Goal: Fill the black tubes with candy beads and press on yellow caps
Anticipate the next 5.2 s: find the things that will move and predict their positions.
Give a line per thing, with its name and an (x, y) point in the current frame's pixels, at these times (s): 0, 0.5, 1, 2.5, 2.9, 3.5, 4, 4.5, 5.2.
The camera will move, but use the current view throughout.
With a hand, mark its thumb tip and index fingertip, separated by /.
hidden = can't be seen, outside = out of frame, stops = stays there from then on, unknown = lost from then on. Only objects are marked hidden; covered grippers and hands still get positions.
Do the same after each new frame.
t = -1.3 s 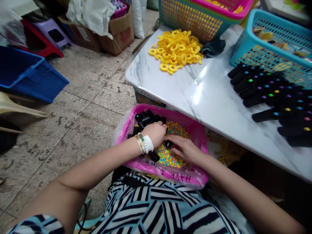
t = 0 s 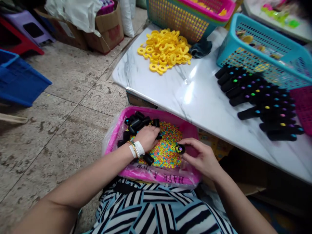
black tube with purple dot: (180, 149) (254, 128) (255, 124) stops
black tube with blue dot: (159, 136) (163, 140) (167, 148) (256, 113) stops
black tube with colored dot: hidden hidden hidden (157, 150) (164, 146) (170, 155) (163, 148) (176, 152) (256, 128)
left hand: (158, 139)/(161, 131) (159, 141)/(166, 138) (164, 154)/(169, 145) (154, 154)/(160, 148) (155, 150)/(157, 141) (149, 138)/(155, 133) (151, 140)/(151, 141) (155, 140)/(156, 138) (231, 123)/(230, 109)
right hand: (183, 152)/(179, 144) (249, 130)/(258, 132) (171, 154)/(168, 141) (219, 133)/(221, 138) (164, 149)/(160, 142) (173, 161)/(169, 153) (166, 155)/(163, 155) (179, 155)/(176, 148) (251, 129)/(260, 131)

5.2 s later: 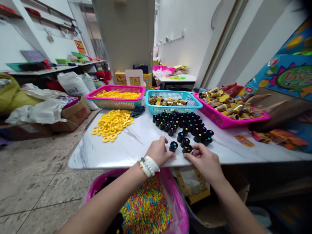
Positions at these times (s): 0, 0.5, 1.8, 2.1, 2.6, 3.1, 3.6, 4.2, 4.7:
black tube with blue dot: (174, 146) (176, 136) hidden hidden hidden hidden hidden hidden hidden
black tube with colored dot: (187, 150) (189, 137) hidden hidden hidden hidden hidden hidden hidden
black tube with blue dot: hidden hidden (134, 180) (134, 197) (141, 205) (142, 220) (137, 221) (144, 212) (147, 216)
black tube with blue dot: hidden hidden hidden hidden outside outside (117, 231) outside outside
left hand: (174, 154)/(168, 145) (178, 140)/(174, 142) outside (118, 227)/(121, 226) outside/(137, 229) outside/(134, 232) outside/(123, 222) outside outside/(132, 229)
right hand: (185, 153)/(191, 150) (187, 141)/(192, 145) (130, 191)/(132, 183) (140, 200)/(131, 197) (141, 206)/(137, 209) (148, 222)/(135, 218) (144, 220)/(125, 221) (144, 213)/(142, 216) (148, 218)/(139, 218)

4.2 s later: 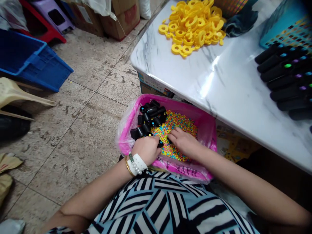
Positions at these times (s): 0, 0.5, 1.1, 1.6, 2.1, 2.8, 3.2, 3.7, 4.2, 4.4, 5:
black tube with blue dot: (170, 139) (176, 145) (183, 149) (283, 130) (296, 122) (296, 122) (296, 122) (296, 122) hidden hidden hidden
black tube with blue dot: (160, 144) (160, 145) (159, 145) (161, 143) (164, 142) (168, 146) (181, 143) outside (299, 122) stops
black tube with yellow dot: hidden hidden hidden hidden hidden hidden hidden hidden (152, 135) (158, 140) (165, 149)
left hand: (159, 148)/(156, 144) (159, 149)/(161, 143) (158, 149)/(160, 142) (158, 146)/(163, 139) (164, 148)/(165, 138) (153, 141)/(153, 128) (155, 142)/(153, 134) (154, 138)/(151, 129) (151, 141)/(151, 135) (158, 144)/(159, 138) (153, 131)/(156, 123)
right hand: (173, 141)/(169, 140) (180, 148)/(173, 142) (184, 153)/(178, 146) (284, 134)/(299, 128) (194, 151)/(190, 136) (172, 149)/(164, 145) (185, 146)/(179, 139) (303, 147)/outside (210, 150)/(208, 143) (175, 146)/(169, 136) (168, 151)/(162, 147)

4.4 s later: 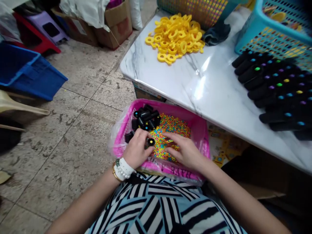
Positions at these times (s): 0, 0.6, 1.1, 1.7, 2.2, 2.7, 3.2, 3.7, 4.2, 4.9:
black tube with yellow dot: (151, 142) (158, 151) (165, 145) (177, 146) (186, 139) (184, 139) (223, 116) (235, 107) stops
black tube with blue dot: hidden hidden hidden (152, 137) (151, 140) (151, 139) (150, 138) (157, 138) (168, 142) (169, 144)
left hand: (152, 146)/(152, 140) (146, 133)/(149, 126) (148, 135)/(150, 129) (153, 142)/(156, 133) (150, 143)/(155, 137) (150, 143)/(154, 137) (150, 143)/(154, 137) (160, 144)/(159, 136) (160, 144)/(159, 129) (173, 129)/(173, 120)
right hand: (167, 147)/(161, 137) (162, 152)/(156, 148) (167, 147)/(163, 144) (179, 150)/(175, 141) (191, 143)/(182, 132) (191, 142)/(183, 132) (213, 122)/(221, 113) (209, 138)/(221, 132) (170, 146)/(164, 139) (173, 147)/(166, 144)

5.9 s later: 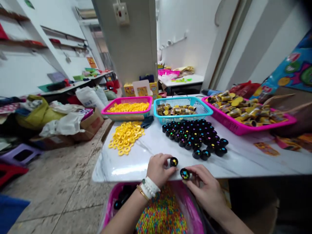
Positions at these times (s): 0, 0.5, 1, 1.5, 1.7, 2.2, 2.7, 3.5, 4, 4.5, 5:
black tube with yellow dot: (174, 162) (163, 138) (163, 133) hidden hidden hidden hidden hidden hidden hidden hidden
black tube with blue dot: (185, 174) (172, 150) (167, 139) (168, 136) (167, 135) hidden hidden hidden hidden hidden hidden
black tube with yellow dot: hidden hidden hidden hidden hidden hidden (147, 195) (160, 216) (161, 208) (163, 218) (160, 195)
black tube with yellow dot: hidden hidden hidden hidden hidden hidden hidden (146, 230) (148, 221) stops
left hand: (177, 169)/(173, 159) (165, 143)/(162, 139) (162, 137)/(161, 136) (163, 133)/(163, 133) (164, 133)/(162, 132) (151, 198)/(152, 199) (141, 210)/(144, 207) outside/(149, 221) (149, 226)/(147, 225) (150, 230)/(149, 218) (150, 230)/(149, 217)
right hand: (188, 180)/(186, 173) (172, 154)/(177, 156) (166, 144)/(170, 148) (166, 140)/(169, 145) (166, 139)/(169, 144) (163, 155)/(167, 160) (146, 197)/(146, 192) (163, 219)/(155, 217) (166, 207)/(160, 211) (168, 217)/(160, 212) (165, 204)/(158, 194)

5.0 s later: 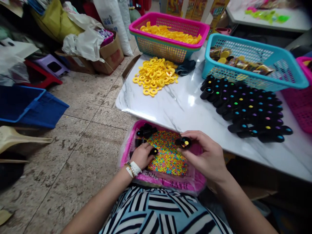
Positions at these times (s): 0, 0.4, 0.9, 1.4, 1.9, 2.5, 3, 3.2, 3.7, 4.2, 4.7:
black tube with yellow dot: (183, 142) (177, 150) (181, 150) (202, 113) stops
black tube with yellow dot: (154, 151) (154, 152) (154, 151) (154, 150) (166, 149) (167, 159) (173, 158) (188, 148) (213, 122) stops
black tube with purple dot: hidden hidden hidden hidden hidden hidden (154, 154) (154, 154) (159, 152) (166, 149) (167, 165)
left hand: (153, 155)/(154, 149) (153, 156)/(155, 149) (154, 155)/(155, 149) (156, 156)/(155, 148) (153, 158)/(154, 149) (147, 155)/(150, 154) (152, 157)/(155, 152) (152, 156)/(156, 151) (161, 159)/(160, 150) (153, 149)/(152, 144) (149, 148)/(145, 140)
right hand: (183, 150)/(181, 141) (183, 153)/(175, 146) (180, 158)/(181, 147) (199, 130)/(210, 125) (168, 153)/(163, 151) (170, 161)/(164, 155) (177, 159)/(171, 154) (189, 153)/(188, 144) (193, 147)/(200, 138) (170, 153)/(166, 147) (170, 167)/(164, 162)

